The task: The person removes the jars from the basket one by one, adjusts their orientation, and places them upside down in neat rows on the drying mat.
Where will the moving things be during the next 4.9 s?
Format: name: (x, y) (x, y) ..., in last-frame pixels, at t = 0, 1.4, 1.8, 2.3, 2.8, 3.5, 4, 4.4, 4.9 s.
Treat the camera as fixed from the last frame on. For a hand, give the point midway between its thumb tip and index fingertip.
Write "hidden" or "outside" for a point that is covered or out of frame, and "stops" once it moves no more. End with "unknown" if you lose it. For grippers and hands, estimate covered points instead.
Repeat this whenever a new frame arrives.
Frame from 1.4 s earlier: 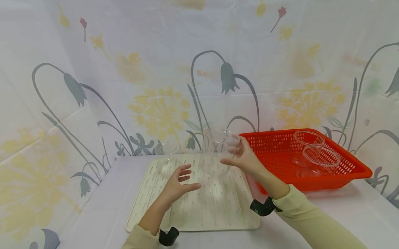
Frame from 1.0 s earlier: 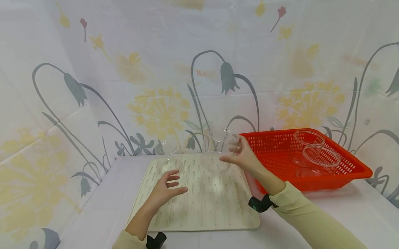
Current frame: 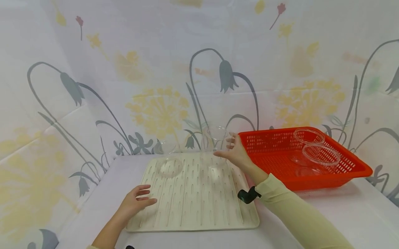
clear plastic jar: (216, 147) (214, 159) stops
left hand: (156, 191) (134, 209) stops
right hand: (224, 143) (219, 153) (220, 151) (226, 145) (236, 138) (249, 130) (259, 125) (272, 120) (287, 117)

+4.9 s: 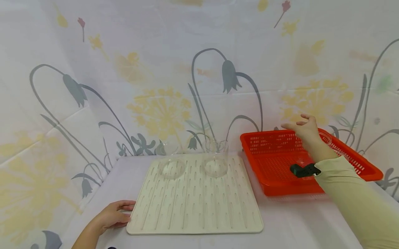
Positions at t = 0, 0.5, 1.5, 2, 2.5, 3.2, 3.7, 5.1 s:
clear plastic jar: (311, 147) (311, 147) (311, 147) (291, 146) (277, 151) (264, 152) (263, 151) (267, 140)
clear plastic jar: (323, 164) (323, 164) (323, 164) (307, 162) (300, 162) (307, 166) stops
right hand: (292, 118) (312, 114) unknown

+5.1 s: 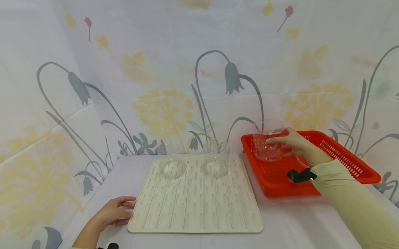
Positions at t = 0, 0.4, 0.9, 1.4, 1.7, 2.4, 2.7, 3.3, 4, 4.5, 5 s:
clear plastic jar: (269, 141) (268, 139) (264, 139) (259, 142) (255, 145) (247, 150) (242, 152) (231, 160) (224, 166) stops
left hand: (137, 206) (141, 199) (152, 190) (162, 180) (169, 175) (186, 167) (193, 163) (204, 157) (214, 158) (213, 158) (208, 157)
right hand: (272, 137) (274, 134) (270, 135) (264, 137) (261, 139) (249, 145) (245, 148) (236, 154) (226, 164) (227, 163) (240, 162)

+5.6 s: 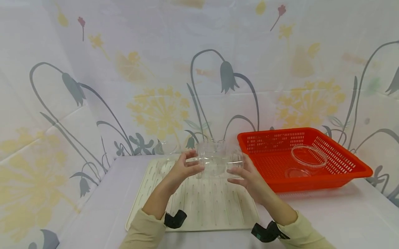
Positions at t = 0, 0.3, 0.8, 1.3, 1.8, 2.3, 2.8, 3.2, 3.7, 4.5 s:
clear plastic jar: (219, 163) (218, 159) (220, 162) (216, 163) (208, 165) (196, 169) (184, 176) (176, 181) (164, 192) (161, 193)
left hand: (201, 157) (202, 162) (211, 175) (196, 175) (173, 182) (152, 190) (138, 197) (137, 201) stops
right hand: (236, 159) (238, 154) (228, 155) (224, 156) (213, 158) (202, 163) (192, 169) (184, 174) (172, 183) (174, 185)

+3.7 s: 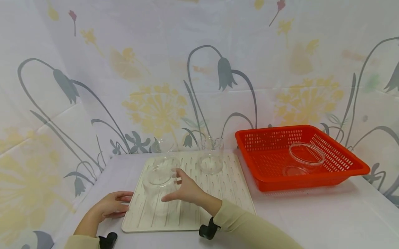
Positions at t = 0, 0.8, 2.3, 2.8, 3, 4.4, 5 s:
clear plastic jar: (302, 162) (302, 162) (302, 162) (302, 162) (302, 162) (302, 162) (277, 156)
right hand: (169, 182) (171, 184) (220, 159) (237, 152) (243, 150) (294, 127) unknown

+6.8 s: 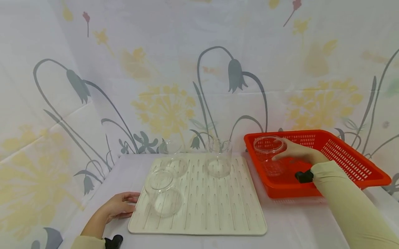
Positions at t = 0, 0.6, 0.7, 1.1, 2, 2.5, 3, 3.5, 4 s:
clear plastic jar: (272, 156) (274, 148) (274, 148) (277, 148) (271, 147) (266, 150) (256, 152) (248, 158) (238, 161)
left hand: (141, 201) (140, 202) (140, 202) (141, 197) (149, 156) (172, 150) (191, 151) (211, 153) (224, 154)
right hand: (274, 149) (277, 140) (278, 140) (280, 140) (275, 144) (268, 143) (257, 147) (247, 154) (240, 160)

